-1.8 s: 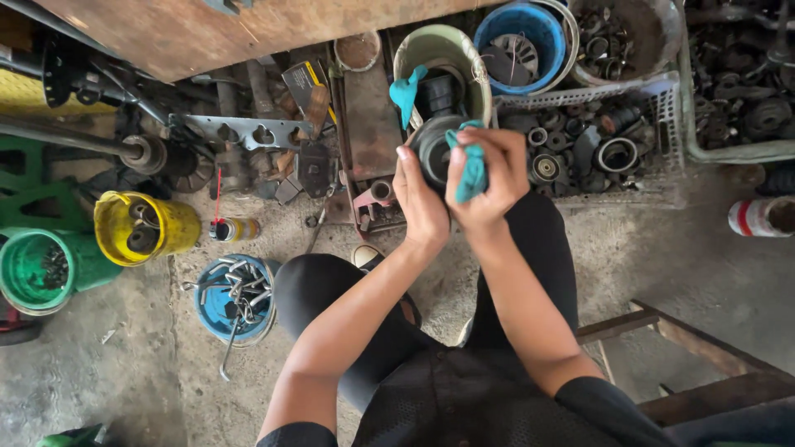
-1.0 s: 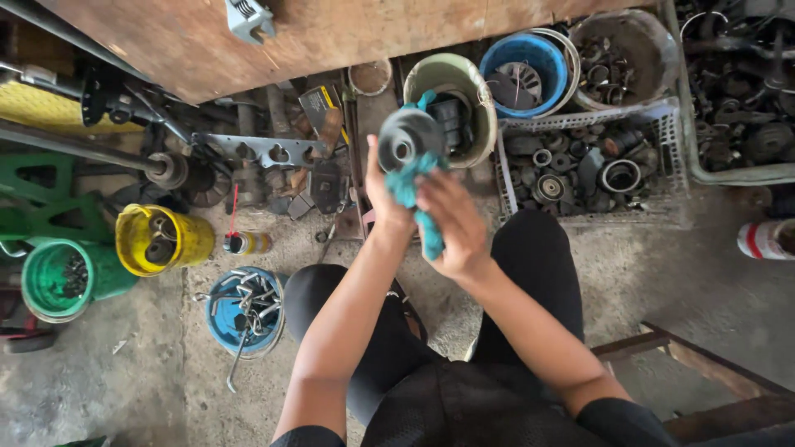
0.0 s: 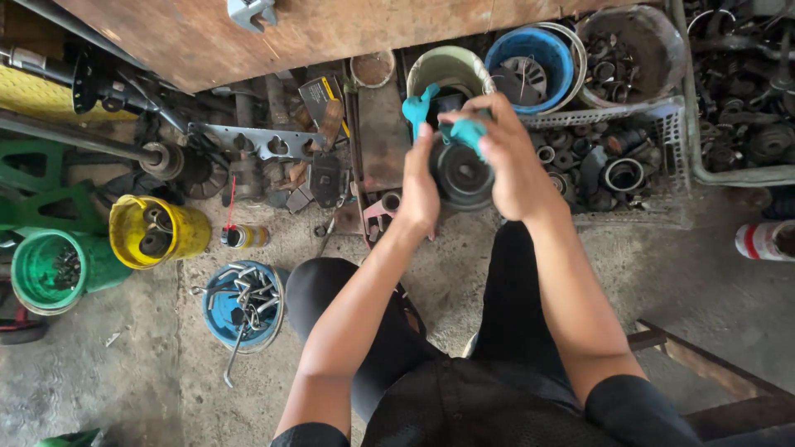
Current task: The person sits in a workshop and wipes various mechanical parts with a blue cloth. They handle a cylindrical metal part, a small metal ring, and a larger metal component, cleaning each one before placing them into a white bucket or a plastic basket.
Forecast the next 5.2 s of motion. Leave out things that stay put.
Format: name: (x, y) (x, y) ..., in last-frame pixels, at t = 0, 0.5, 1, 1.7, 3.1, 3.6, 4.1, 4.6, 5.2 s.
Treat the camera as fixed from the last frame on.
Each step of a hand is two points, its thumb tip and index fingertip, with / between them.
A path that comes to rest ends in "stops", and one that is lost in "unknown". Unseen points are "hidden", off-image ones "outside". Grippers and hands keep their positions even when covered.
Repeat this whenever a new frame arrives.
teal-blue cloth: (468, 134) (469, 119) (461, 146) (485, 125) (479, 139) (519, 159) (430, 182) (391, 189) (379, 182)
round dark metal pulley-like part: (463, 171) (430, 129) (467, 192) (451, 130) (448, 138) (489, 152) (418, 168) (405, 159) (415, 152)
left hand: (422, 128)/(464, 132) (437, 126)/(446, 121) (462, 187)/(468, 179) (450, 132)/(434, 103) (468, 162)/(456, 130) (491, 156)/(485, 132) (384, 144)/(446, 81) (371, 133)/(418, 60) (388, 137)/(431, 72)
right hand: (496, 129)/(466, 116) (469, 142)/(472, 117) (465, 146)/(458, 131) (488, 141)/(493, 117) (488, 150)/(482, 138) (531, 149)/(525, 136) (432, 201)/(432, 194) (402, 217)/(390, 206) (387, 206)/(390, 197)

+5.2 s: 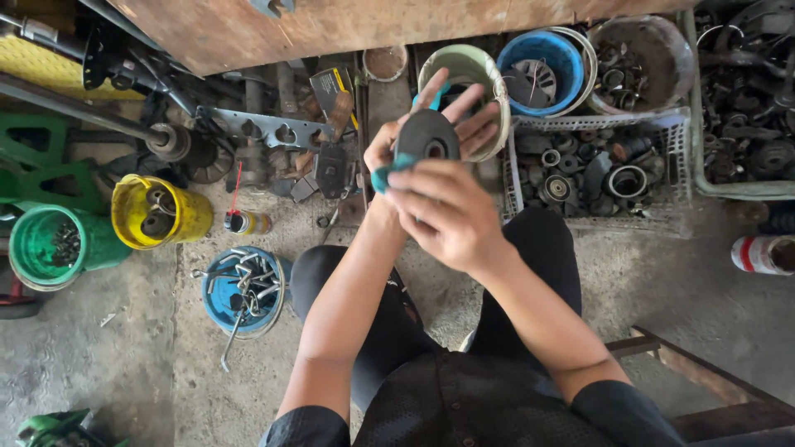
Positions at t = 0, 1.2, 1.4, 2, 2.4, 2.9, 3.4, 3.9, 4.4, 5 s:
teal-blue cloth: (390, 174) (482, 150) (488, 144) (495, 160) (467, 150) (529, 187) (598, 203) (545, 170) (530, 178) (537, 200)
round dark metal pulley-like part: (426, 147) (460, 138) (464, 142) (466, 151) (452, 140) (511, 163) (589, 199) stops
left hand: (401, 129)/(447, 67) (438, 128)/(460, 111) (446, 137)/(452, 109) (463, 153)/(461, 137) (427, 132)/(439, 124) (489, 154)/(490, 145) (525, 176)/(528, 180) (528, 171)/(533, 177) (524, 170)/(529, 180) (536, 172)/(539, 126)
right hand: (396, 198)/(400, 189) (476, 165)/(487, 163) (480, 159)/(478, 156) (487, 167)/(496, 141) (467, 175)/(472, 156) (510, 190)/(528, 172) (586, 201)/(605, 196) (544, 176)/(549, 158) (532, 185)/(535, 173) (543, 176)/(533, 164)

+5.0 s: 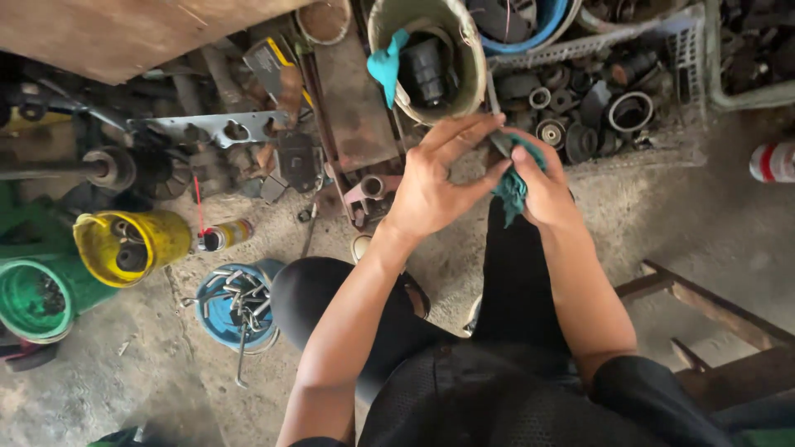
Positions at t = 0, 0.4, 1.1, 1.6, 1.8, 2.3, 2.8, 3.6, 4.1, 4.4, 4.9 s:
teal-blue cloth: (517, 178) (493, 139) (509, 156) (516, 159) (513, 168) (547, 132) (562, 137) (509, 128) (510, 128) (574, 112) (598, 113)
small metal ring: (501, 145) (471, 143) (483, 173) (480, 184) (497, 170) hidden hidden hidden hidden hidden hidden
dark gray brake pad: (594, 104) (594, 104) (594, 104) (594, 104) (594, 104) (594, 104) (594, 104) (594, 104) (594, 104) (602, 99) (615, 90)
left hand: (504, 165)/(498, 113) (475, 196)/(492, 136) (495, 211)/(507, 151) (500, 193)/(498, 172) (503, 196)/(497, 185) (489, 162)/(491, 143) (485, 160)/(488, 150) (490, 147)/(494, 139) (499, 149)/(501, 144) (505, 149)/(511, 139) (510, 150)/(513, 142)
right hand: (519, 150)/(507, 134) (505, 126)/(473, 117) (514, 148)/(501, 165) (529, 149)/(506, 135) (531, 151)/(502, 163) (552, 111)/(545, 129) (563, 122)/(571, 125) (514, 140)/(516, 123) (524, 127)/(524, 126) (591, 102)/(611, 89) (596, 123)/(602, 105)

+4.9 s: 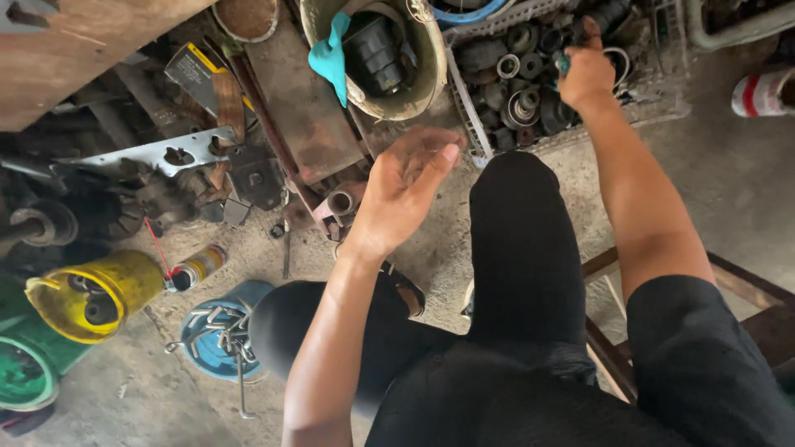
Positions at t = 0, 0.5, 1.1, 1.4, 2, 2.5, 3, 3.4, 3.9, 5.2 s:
teal-blue cloth: (563, 63) (551, 93) (497, 266) (364, 223) (305, 216) (371, 226) (342, 198) (284, 173) (269, 104) (431, 29)
dark gray brake pad: (576, 36) (530, 70) (298, 365) (340, 304) (262, 316) (188, 347) (256, 233) (185, 160) (189, 65) (401, 76)
left hand: (453, 151)/(458, 138) (389, 115)/(424, 110) (322, 162)/(398, 108) (335, 149)/(398, 121) (290, 153)/(339, 99) (211, 154)/(258, 70) (270, 123)/(341, 91) (223, 83)/(309, 13) (221, 20)/outside outside
right hand: (563, 75)/(566, 53) (585, 59)/(612, 34) (590, 246)/(504, 236) (361, 230)/(360, 182) (345, 231)/(319, 219) (381, 229)/(379, 219) (350, 193)/(345, 170) (318, 179)/(293, 167) (277, 122)/(265, 86) (420, 48)/(425, 23)

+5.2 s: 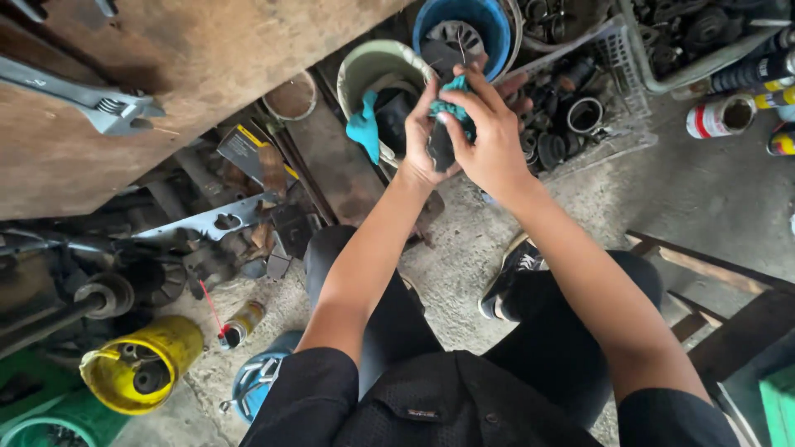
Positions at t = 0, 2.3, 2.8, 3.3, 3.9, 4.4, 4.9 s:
teal-blue cloth: (452, 102) hidden (577, 152) (577, 49) (343, 68) (338, 33) (292, 63)
dark gray brake pad: (445, 137) (495, 136) stops
dark cylindrical bushing: hidden hidden hidden hidden (345, 73) (328, 14) outside

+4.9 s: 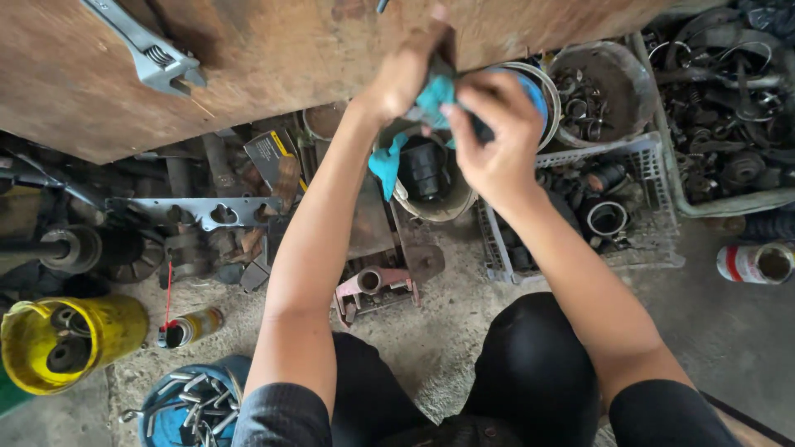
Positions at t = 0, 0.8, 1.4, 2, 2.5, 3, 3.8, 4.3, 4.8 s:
teal-blue cloth: (437, 97) (484, 99) (487, 88) (525, 77) (517, 81) (514, 85) (506, 104) hidden hidden
dark cylindrical bushing: (441, 52) (475, 53) (479, 40) (492, 67) (491, 36) (486, 72) (484, 101) (535, 177) hidden
left hand: (431, 2)/(448, 59) (465, 21)/(468, 19) (453, 24)/(467, 33) (494, 42)/(502, 41) (474, 29)/(489, 22) (501, 99)/(486, 54) (487, 122)/(495, 83) (501, 199)/(495, 164) (497, 206)/(481, 192)
right hand: (451, 101)/(459, 92) (480, 96)/(496, 84) (479, 85)/(492, 78) (517, 76)/(527, 68) (511, 79)/(524, 72) (518, 75)/(512, 70) (505, 87)/(485, 97) (518, 166)/(525, 178) (631, 234)/(640, 237)

